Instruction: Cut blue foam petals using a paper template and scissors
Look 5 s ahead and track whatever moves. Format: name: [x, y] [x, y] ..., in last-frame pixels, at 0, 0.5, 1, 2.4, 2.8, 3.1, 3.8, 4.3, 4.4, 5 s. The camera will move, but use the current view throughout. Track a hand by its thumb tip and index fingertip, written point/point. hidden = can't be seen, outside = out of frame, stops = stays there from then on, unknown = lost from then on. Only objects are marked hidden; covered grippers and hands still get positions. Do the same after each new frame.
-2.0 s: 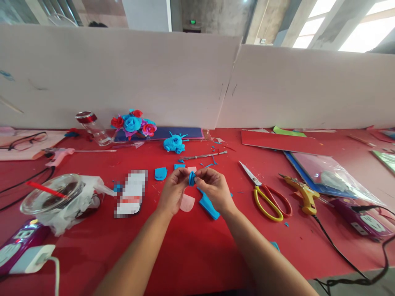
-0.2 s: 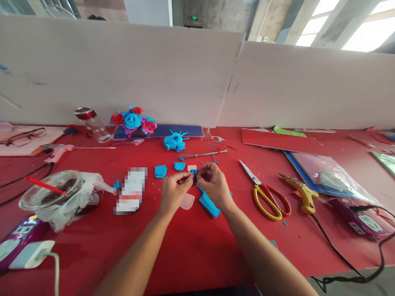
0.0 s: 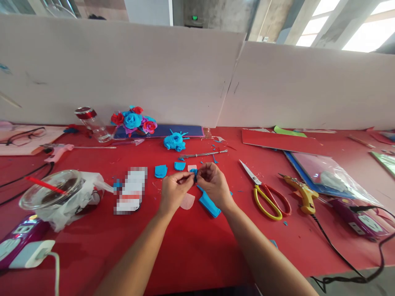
folded blue foam sheet: [209, 203] [209, 203] [209, 203] [209, 203] [209, 203] [209, 203] [213, 195] [203, 182] stops
small pink paper petal template: hidden hidden hidden [191, 182] [163, 196] stops
small blue foam petal stack: [194, 174] [203, 169] [197, 170] [202, 169] stops
left hand: [194, 175]/[195, 176] [187, 170]/[188, 171] [195, 178]/[194, 169] [189, 178]/[188, 177] [159, 189]/[163, 189] [175, 179]/[180, 176] [184, 177]/[184, 170] [196, 174]/[195, 170] stops
right hand: [197, 177]/[201, 171] [205, 170]/[208, 165] [197, 171]/[197, 167] [196, 178]/[195, 178] [190, 197]/[193, 192] [215, 181]/[216, 177] [215, 189]/[214, 189] [213, 174]/[210, 177] [212, 174]/[211, 178] [208, 180]/[206, 175]

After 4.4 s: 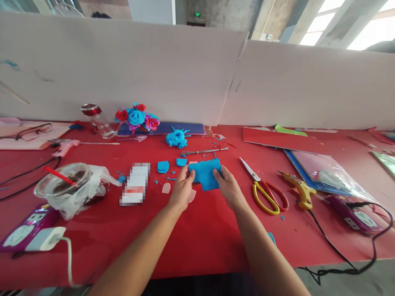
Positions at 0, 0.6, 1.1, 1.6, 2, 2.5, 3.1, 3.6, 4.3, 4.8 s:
folded blue foam sheet: [205, 174] [204, 173] [204, 176] [205, 176] [205, 173] [210, 178] [209, 178] [227, 161] [221, 164] [212, 173]
medium pink paper petal template: [193, 163] [193, 163] [193, 163] [193, 163] [193, 163] [193, 163] [193, 163] [193, 163] [184, 159] [194, 177]
left hand: [198, 169]/[197, 166] [196, 169]/[195, 164] [192, 176]/[191, 175] [197, 172]/[190, 168] [199, 174]/[195, 165] [201, 173]/[200, 166] [201, 170]/[200, 167] [193, 164]/[193, 162] [189, 162]/[188, 161] [194, 172]/[196, 171]
right hand: [213, 169]/[211, 173] [209, 174]/[207, 170] [220, 176]/[215, 183] [218, 175]/[211, 174] [215, 176]/[208, 176] [216, 170]/[218, 174] [217, 168]/[223, 161] [230, 163]/[229, 163] [225, 164]/[223, 165] [213, 171]/[213, 173]

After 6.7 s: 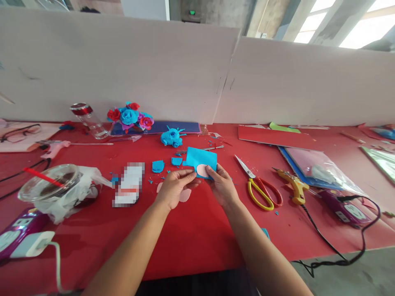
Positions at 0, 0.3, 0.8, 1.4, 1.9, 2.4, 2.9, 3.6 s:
folded blue foam sheet: [201, 160] [199, 161] [199, 162] [190, 161] [189, 162] [190, 161] [190, 165] [191, 165]
medium pink paper petal template: [202, 170] [200, 172] [199, 173] [192, 169] [192, 170] [195, 171] stops
left hand: [199, 174]/[199, 173] [196, 173]/[195, 172] [195, 174]/[195, 172] [191, 169]/[187, 169] [191, 171]/[186, 169] [193, 171]/[188, 166] [193, 169]/[191, 167] [196, 172]/[193, 169]
right hand: [208, 166]/[207, 165] [206, 167]/[204, 165] [203, 169]/[202, 163] [208, 166]/[207, 166] [207, 167]/[207, 166] [204, 169]/[204, 164] [203, 170]/[204, 173] [201, 172]/[208, 169]

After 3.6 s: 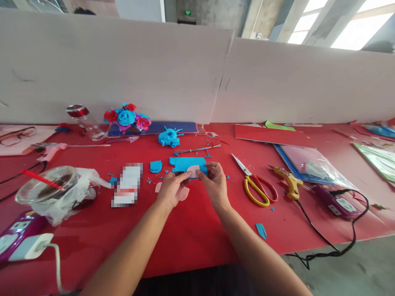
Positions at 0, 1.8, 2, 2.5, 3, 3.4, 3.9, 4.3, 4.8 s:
yellow and red handled scissors: [253, 181] hidden [227, 240] [228, 239] [228, 236] [228, 237] [258, 264] [253, 252] [249, 241]
folded blue foam sheet: [188, 164] [169, 164] [184, 170] [188, 175] [190, 176] [191, 176] [185, 172] [187, 174] [193, 179]
medium pink paper petal template: [193, 171] [179, 170] [191, 179] [195, 184] [197, 185] [196, 186] [185, 184] [187, 187] [192, 194]
left hand: [193, 171]/[190, 168] [183, 171]/[176, 169] [193, 177]/[185, 172] [199, 183]/[190, 177] [200, 183]/[192, 177] [200, 183]/[194, 179] [192, 182]/[186, 178] [191, 183]/[188, 180] [195, 190]/[193, 184]

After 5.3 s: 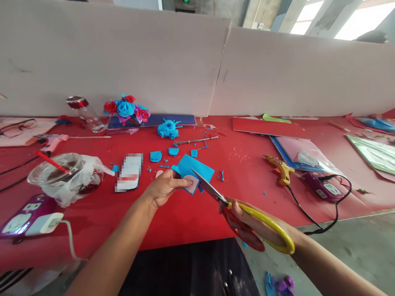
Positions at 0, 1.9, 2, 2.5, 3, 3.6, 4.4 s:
yellow and red handled scissors: hidden [228, 207] [227, 206] [228, 206] [235, 209] [229, 185] hidden
folded blue foam sheet: [195, 170] [202, 163] [203, 162] [205, 166] [210, 172] [195, 183] [195, 183]
medium pink paper petal template: [191, 183] [195, 172] [194, 172] [196, 170] [201, 174] [184, 161] [180, 166]
medium blue foam petal stack: hidden hidden hidden hidden hidden [184, 157] [180, 164]
left hand: [193, 181]/[192, 173] [197, 169]/[194, 169] [198, 168]/[193, 168] [198, 168]/[196, 166] [204, 172]/[202, 169] [188, 159]/[186, 155] [184, 161]/[184, 161]

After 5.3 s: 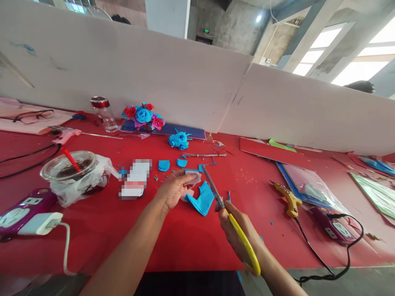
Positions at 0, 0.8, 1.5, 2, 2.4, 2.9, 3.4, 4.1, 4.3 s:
yellow and red handled scissors: [227, 214] [236, 218] [237, 217] [237, 218] [245, 207] [253, 201] stops
medium pink paper petal template: [193, 178] [197, 186] [196, 189] [199, 190] [197, 181] [199, 179] [198, 177] [213, 177] [215, 181]
medium blue foam petal stack: [193, 174] [199, 182] [198, 184] [199, 186] [198, 178] [200, 181] [197, 178] [188, 172] [193, 175]
left hand: [196, 175]/[196, 174] [202, 187]/[202, 187] [201, 189]/[203, 188] [204, 192]/[205, 192] [202, 183]/[203, 180] [203, 181]/[201, 174] [195, 174]/[195, 175] [186, 169]/[186, 171] [191, 171]/[191, 172]
right hand: [217, 212]/[217, 217] [227, 218]/[228, 203] [229, 220]/[230, 201] [228, 219]/[229, 209] [238, 202]/[241, 198] [216, 185]/[211, 182] [200, 180]/[200, 174] [214, 176]/[215, 172] [212, 175]/[210, 172]

